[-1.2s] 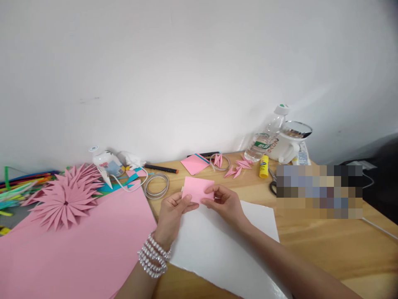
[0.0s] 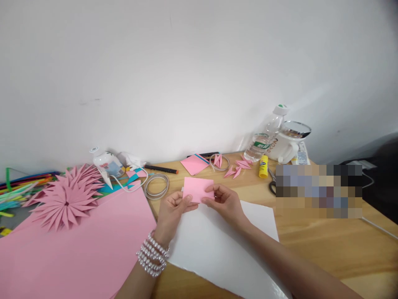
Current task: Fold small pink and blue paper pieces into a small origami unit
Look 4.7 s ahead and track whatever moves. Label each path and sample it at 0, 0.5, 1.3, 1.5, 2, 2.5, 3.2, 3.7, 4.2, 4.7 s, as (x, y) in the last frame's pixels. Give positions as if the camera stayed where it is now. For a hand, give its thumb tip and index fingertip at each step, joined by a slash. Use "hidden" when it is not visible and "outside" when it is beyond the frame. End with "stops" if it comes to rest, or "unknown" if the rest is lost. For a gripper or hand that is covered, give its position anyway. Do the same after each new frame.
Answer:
small pink folding paper: (198, 189) (196, 193) (197, 194) (197, 193) (197, 195) (195, 194) (195, 195) (198, 199) (196, 198) (190, 194)
left hand: (194, 197)/(193, 198) (198, 202)/(199, 197) (199, 203)/(200, 199) (198, 201)/(199, 198) (198, 202)/(199, 200) (197, 200)/(197, 199) (197, 202)/(197, 199) (201, 205)/(199, 201) (199, 203)/(197, 199) (197, 200)/(194, 198)
right hand: (204, 200)/(207, 193) (202, 203)/(206, 195) (201, 206)/(207, 184) (201, 205)/(205, 185) (202, 206)/(202, 194) (202, 205)/(201, 195) (202, 205)/(201, 198) (201, 209)/(201, 194) (203, 208)/(201, 193) (202, 200)/(202, 188)

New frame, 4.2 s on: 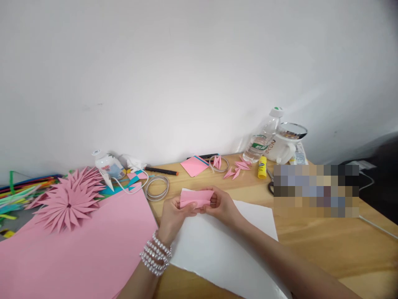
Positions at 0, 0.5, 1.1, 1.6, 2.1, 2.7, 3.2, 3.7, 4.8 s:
small pink folding paper: (196, 199) (190, 195) (196, 199) (198, 193) (203, 186) (198, 204) (201, 203) (196, 193) (195, 191)
left hand: (199, 203)/(197, 200) (197, 201)/(194, 199) (202, 208)/(198, 200) (193, 204)/(186, 199) (194, 200)/(193, 193) (192, 197)/(191, 202) (197, 199)/(196, 204) unknown
right hand: (202, 208)/(201, 194) (202, 200)/(202, 189) (200, 206)/(203, 189) (202, 203)/(203, 189) (206, 195)/(205, 188) (201, 209)/(200, 192) (205, 195)/(206, 188) (203, 190)/(199, 188) (203, 201)/(199, 192)

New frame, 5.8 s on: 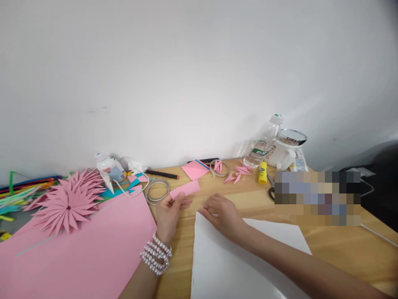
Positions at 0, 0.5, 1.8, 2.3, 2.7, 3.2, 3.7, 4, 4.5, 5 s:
small pink folding paper: (185, 190) (188, 191) (195, 192) (194, 195) (193, 196) (193, 197) stops
large glossy white sheet: (249, 264) (271, 262) stops
left hand: (185, 194)/(184, 193) (186, 195)/(187, 194) (192, 199)/(188, 196) (194, 198)/(192, 191) (192, 198)/(192, 193) (192, 198)/(192, 194) stops
right hand: (200, 212)/(205, 219) (198, 221)/(202, 221) (203, 198)/(202, 197) (201, 200)/(202, 196) (199, 202)/(200, 198) stops

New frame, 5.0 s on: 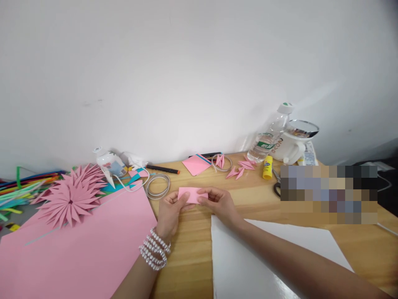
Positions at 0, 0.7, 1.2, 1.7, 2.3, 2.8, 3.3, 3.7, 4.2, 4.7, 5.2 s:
large glossy white sheet: (277, 262) (280, 272) (291, 275) (293, 270) stops
left hand: (191, 194)/(191, 192) (190, 194)/(190, 192) (193, 196)/(194, 195) (191, 194)/(192, 192) (196, 199)/(195, 192) (195, 198)/(195, 192) (199, 200)/(199, 195) (198, 199)/(198, 195) (193, 196)/(198, 195) (195, 198)/(196, 193) (192, 195)/(196, 196)
right hand: (199, 201)/(199, 195) (210, 185)/(209, 191) (201, 202)/(202, 203) (200, 202)/(198, 196) (200, 202)/(200, 196) (200, 202)/(200, 196) (204, 206)/(204, 198) stops

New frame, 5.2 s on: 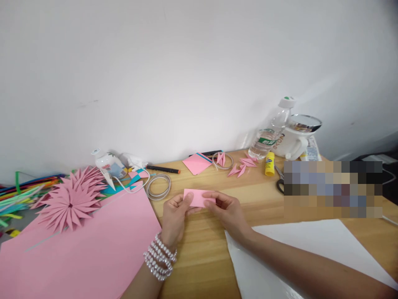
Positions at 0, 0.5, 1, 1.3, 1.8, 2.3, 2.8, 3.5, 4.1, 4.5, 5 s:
large glossy white sheet: (298, 267) (298, 267) (298, 267) (298, 267) (338, 288) (344, 284) (336, 276) (339, 274) stops
left hand: (194, 195)/(198, 195) (193, 195)/(195, 194) (198, 199)/(197, 194) (198, 199)/(195, 196) (193, 196)/(191, 192) (192, 195)/(191, 192) (196, 197)/(195, 195) (198, 200)/(198, 196) (200, 200)/(196, 202) (199, 200)/(197, 199) (193, 197)/(192, 194)
right hand: (206, 204)/(204, 198) (206, 203)/(204, 195) (205, 203)/(203, 198) (206, 204)/(208, 198) (224, 203)/(224, 207) (227, 188)/(228, 199) (201, 203)/(200, 198) (203, 204)/(202, 200) (203, 207)/(206, 192) (204, 209)/(202, 193) (205, 206)/(204, 190)

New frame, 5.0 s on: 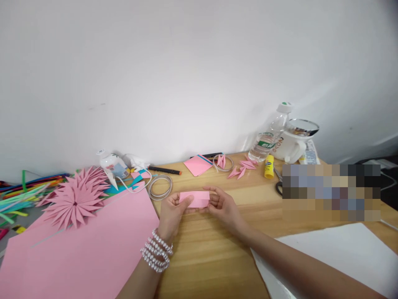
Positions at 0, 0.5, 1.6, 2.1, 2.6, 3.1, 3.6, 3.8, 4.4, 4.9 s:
small pink folding paper: (195, 199) (198, 201) (198, 200) (199, 195) (199, 194) (199, 194) (200, 193) (193, 195) stops
left hand: (194, 197)/(193, 194) (197, 198)/(197, 198) (199, 209)/(198, 198) (191, 200)/(183, 196) (187, 197)/(180, 193) (188, 196)/(179, 193) (194, 194)/(194, 192) (192, 192)/(195, 195) (190, 191)/(194, 196) (187, 191)/(192, 198)
right hand: (206, 206)/(205, 191) (204, 206)/(198, 199) (203, 206)/(200, 199) (204, 202)/(202, 195) (204, 201)/(202, 194) (204, 201)/(203, 195) (205, 200)/(207, 192) (205, 197)/(207, 194) (210, 168)/(207, 170) (209, 157)/(202, 158)

